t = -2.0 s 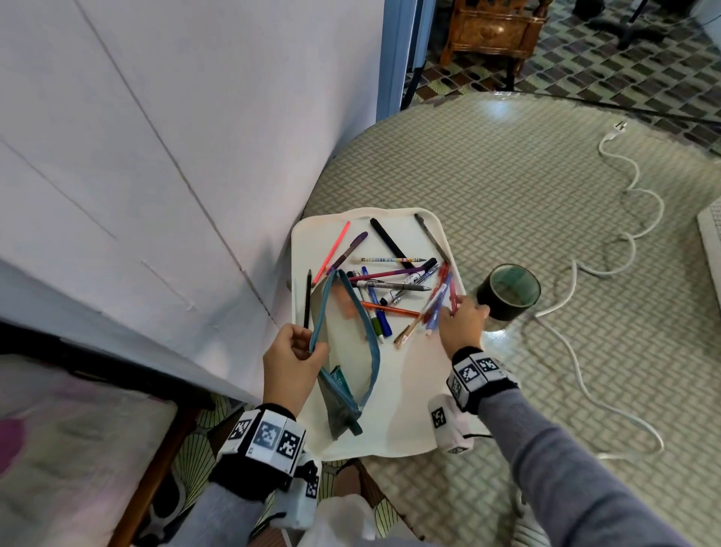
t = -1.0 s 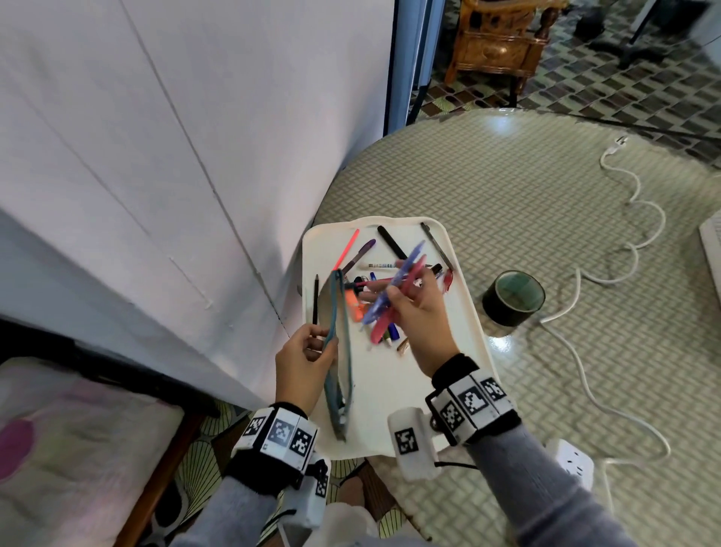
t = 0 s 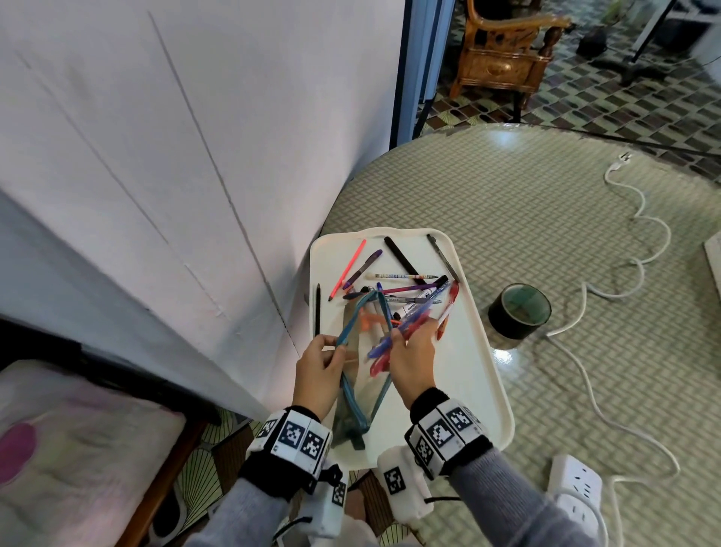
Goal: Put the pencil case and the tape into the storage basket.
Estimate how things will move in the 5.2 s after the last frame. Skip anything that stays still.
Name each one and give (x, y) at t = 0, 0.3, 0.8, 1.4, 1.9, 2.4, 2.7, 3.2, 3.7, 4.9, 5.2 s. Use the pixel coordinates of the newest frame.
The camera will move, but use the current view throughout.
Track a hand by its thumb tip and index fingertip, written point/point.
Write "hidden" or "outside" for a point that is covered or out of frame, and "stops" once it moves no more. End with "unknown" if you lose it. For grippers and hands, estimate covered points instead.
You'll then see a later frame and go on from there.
mesh pencil case with blue zipper: (360, 367) (356, 363) (337, 355) (350, 353) (348, 353) (350, 358) (352, 362) (345, 368) (351, 358) (350, 360) (341, 363)
red and beige pens: (447, 307) (447, 307) (436, 319) (437, 318) (456, 298) (467, 310) (442, 293) (359, 345) (342, 351) (338, 359) hidden
orange and silver pens: (408, 305) (408, 305) (408, 305) (408, 305) (408, 305) (408, 305) (408, 305) (408, 305) (393, 316) (393, 283) (353, 341)
left hand: (342, 344)/(345, 344) (332, 338)/(335, 339) (321, 338)/(322, 340) (329, 334)/(331, 336) (327, 336)/(329, 337) (329, 339)/(331, 340) (331, 340)/(333, 342) (328, 338)/(330, 339) (319, 338)/(321, 339) stops
right hand: (400, 330)/(407, 323) (387, 323)/(386, 312) (433, 325)/(419, 318) (453, 332)/(430, 318) (458, 317)/(462, 310) (457, 322)/(465, 328) (431, 290)/(427, 291) (355, 343)/(364, 298) (411, 309)/(396, 297) (389, 276)/(407, 239) (351, 332)/(358, 297)

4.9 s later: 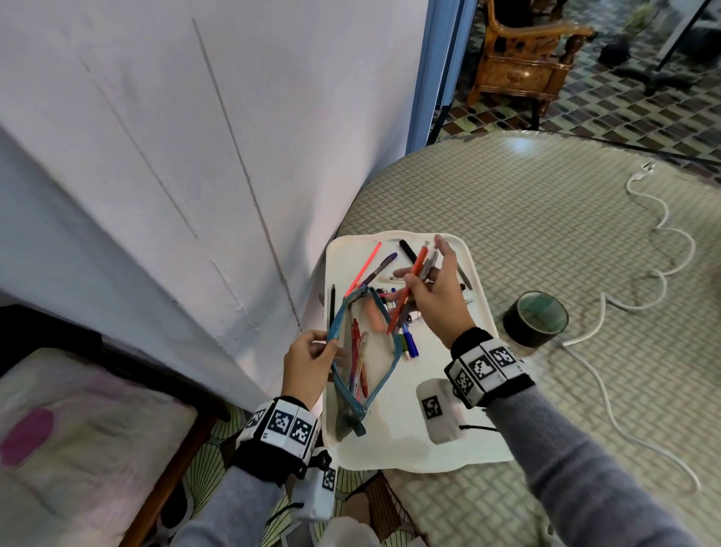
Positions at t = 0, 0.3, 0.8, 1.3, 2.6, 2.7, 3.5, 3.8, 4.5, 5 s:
mesh pencil case with blue zipper: (363, 361) (354, 364) (356, 358) (355, 356) (354, 365) (353, 367) (350, 361) stops
orange and silver pens: (411, 285) (370, 341) (358, 358) (356, 356) hidden hidden hidden hidden hidden hidden
whiteboard marker and clear pen: (441, 296) (441, 296) (441, 296) (444, 310) (384, 309) (371, 324) (336, 345) (336, 339) (337, 329) (338, 343)
blue pen and magenta pencil: (408, 334) (408, 334) (408, 334) (408, 334) (408, 334) (408, 334) (405, 309) (407, 306) (409, 301) (387, 276)
left hand: (333, 339)/(335, 340) (330, 336)/(332, 337) (321, 338)/(324, 339) (320, 338)/(324, 338) (326, 341)/(327, 340) (325, 341)/(327, 341) (313, 344)/(316, 343) (315, 342)/(317, 341) (314, 339)/(316, 338) (316, 336)/(318, 336)
right hand: (406, 279)/(424, 243) (365, 333)/(373, 299) (424, 304)/(407, 299) (448, 319)/(428, 310) (378, 294)/(391, 260) (367, 307)/(387, 261) (403, 325)/(406, 313) (405, 328)/(411, 319) (405, 298)/(406, 299) (383, 273)/(389, 256)

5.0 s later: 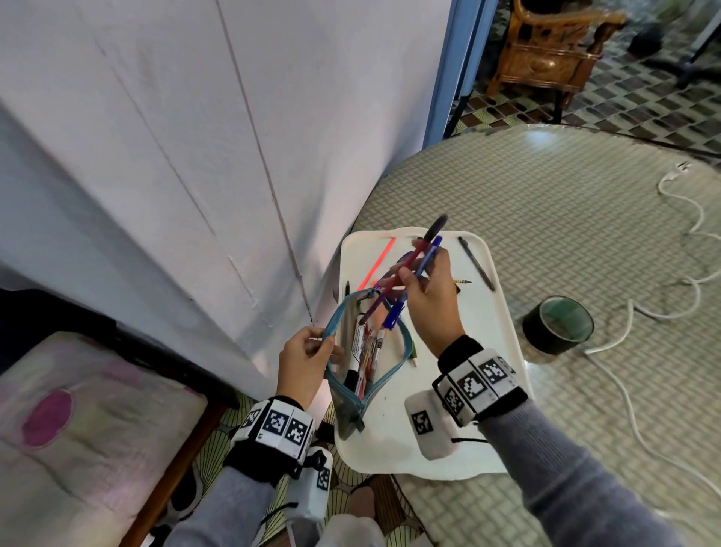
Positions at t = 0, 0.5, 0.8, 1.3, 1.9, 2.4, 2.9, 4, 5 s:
mesh pencil case with blue zipper: (365, 361) (359, 368) (366, 365) (368, 359) (367, 362) (362, 372) (366, 364) (359, 364) (350, 369)
blue pen and magenta pencil: (407, 277) (357, 349) (370, 352) (374, 330) (376, 332) (377, 340) (377, 347) (374, 341) hidden
black pen and patterned pencil: (457, 283) (457, 283) (457, 283) (432, 254) (437, 249) (368, 330) (357, 334) (352, 332) hidden
dark grey pen: (477, 263) (477, 263) (477, 263) (477, 263) (477, 263) (477, 263) (477, 263) (415, 297) (357, 333)
white marker with green cap: (411, 345) (411, 345) (411, 345) (411, 345) (411, 345) (411, 345) (411, 345) (407, 319) (359, 337)
left hand: (330, 336)/(332, 336) (331, 327)/(331, 328) (325, 327)/(324, 328) (329, 329)/(328, 329) (328, 328)/(326, 323) (342, 332)/(352, 302) (333, 341)/(343, 303) (320, 343)/(319, 315) (313, 359)/(329, 302)
right hand: (402, 273)/(408, 256) (345, 366)/(355, 332) (412, 282)/(404, 277) (441, 276)/(437, 269) (431, 257)/(431, 275) (361, 354)/(362, 364) (423, 288)/(415, 294) (405, 312)/(415, 306) (353, 365)/(347, 349)

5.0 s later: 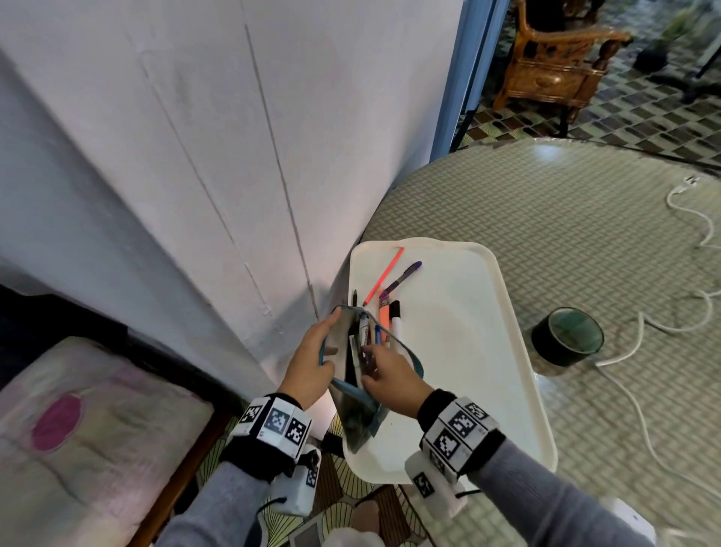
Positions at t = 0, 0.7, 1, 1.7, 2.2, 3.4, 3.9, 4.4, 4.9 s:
mesh pencil case with blue zipper: (360, 378) (361, 376) (363, 375) (371, 377) (368, 373) (365, 386) (365, 393) (358, 393) (373, 390)
blue pen and magenta pencil: hidden (375, 360) (376, 362) (379, 360) (376, 366) (379, 383) (379, 392) (372, 395) (387, 374)
black-capped marker and orange highlighter: (391, 320) (396, 314) (384, 308) (401, 290) (357, 366) (361, 386) (361, 395) (354, 402) (364, 385)
neon red pencil and purple pen: (392, 277) (392, 277) (392, 277) (392, 277) (392, 277) (391, 286) (356, 297) (351, 297) (398, 263)
black pencil: (355, 300) (355, 300) (355, 300) (355, 300) (355, 300) (355, 300) (355, 300) (347, 311) (382, 268)
left hand: (323, 367)/(340, 311) (321, 373)/(317, 323) (323, 373)/(319, 323) (327, 374)/(340, 317) (330, 368)/(336, 308) (334, 386)/(330, 324) (331, 401)/(323, 336) (325, 403)/(313, 337) (329, 399)/(354, 347)
right hand: (363, 373)/(357, 358) (395, 317)/(407, 314) (374, 317)/(389, 326) (385, 301)/(389, 282) (387, 305)/(377, 301) (384, 287)/(390, 287) (342, 311)/(358, 311) (344, 312)/(354, 305) (387, 256)/(389, 239)

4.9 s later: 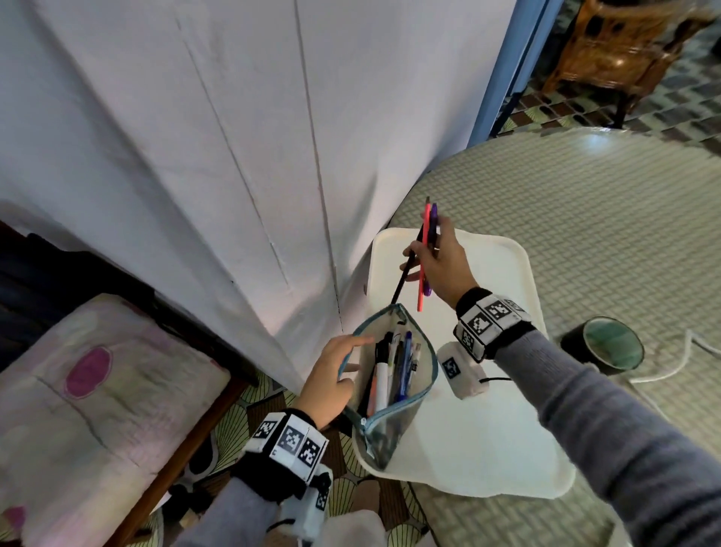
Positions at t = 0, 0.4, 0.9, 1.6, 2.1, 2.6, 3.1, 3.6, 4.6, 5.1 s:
mesh pencil case with blue zipper: (389, 381) (397, 385) (390, 394) (408, 387) (463, 389) (467, 416) (485, 405) (476, 405) (652, 435) outside
roll of black tape: (603, 345) (603, 345) (603, 345) (603, 345) (603, 345) (603, 345) (603, 345) (602, 348) outside outside
black-capped marker and orange highlighter: (380, 374) (394, 378) hidden hidden hidden hidden hidden hidden hidden hidden
neon red pencil and purple pen: (428, 253) (428, 324) (395, 388) (405, 411) hidden hidden hidden hidden hidden hidden
black pencil: (411, 257) (420, 340) (384, 409) hidden hidden hidden hidden hidden hidden hidden
left hand: (344, 384)/(374, 335) (362, 371)/(377, 321) (372, 363)/(401, 311) (403, 448)/(393, 421) (418, 413)/(425, 412) (398, 403)/(399, 401) (494, 411)/(470, 353) (491, 409)/(466, 381) (683, 433)/(667, 383) outside
right hand: (417, 244)/(421, 226) (420, 300)/(430, 270) (390, 363)/(406, 336) (402, 415)/(409, 413) (441, 386)/(444, 384) (553, 379)/(557, 382) (568, 395)/(564, 387) (600, 360)/(609, 344) outside outside

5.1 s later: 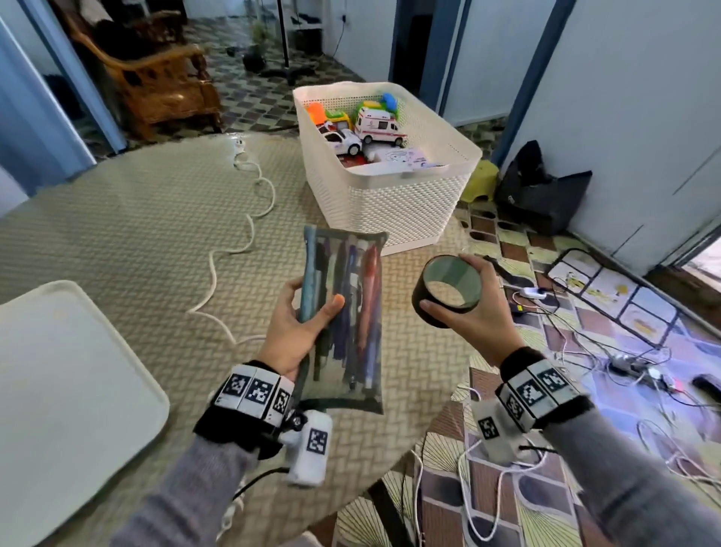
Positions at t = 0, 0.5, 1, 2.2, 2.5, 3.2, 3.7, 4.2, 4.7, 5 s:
mesh pencil case with blue zipper: (341, 318) (390, 270) (385, 206) (483, 33) (457, 33) (398, 98) (401, 98) (419, 77) (432, 74) (432, 74)
roll of black tape: (446, 290) (475, 262) (459, 186) (436, 116) (425, 110) (424, 123) (420, 126) (423, 115) (383, 110) (349, 157)
left hand: (344, 301)/(322, 282) (383, 258)/(347, 239) (373, 200)/(337, 186) (410, 76)/(400, 44) (398, 80)/(389, 46) (370, 135)/(368, 124) (381, 136)/(380, 125) (384, 109)/(374, 96) (360, 129)/(330, 117) (359, 171)/(327, 154)
right hand: (424, 305)/(460, 259) (456, 271)/(486, 230) (446, 192)/(471, 156) (439, 119)/(435, 93) (430, 115)/(418, 94) (435, 130)/(409, 108) (430, 129)/(404, 113) (437, 119)/(403, 102) (400, 114)/(361, 96) (369, 167)/(331, 144)

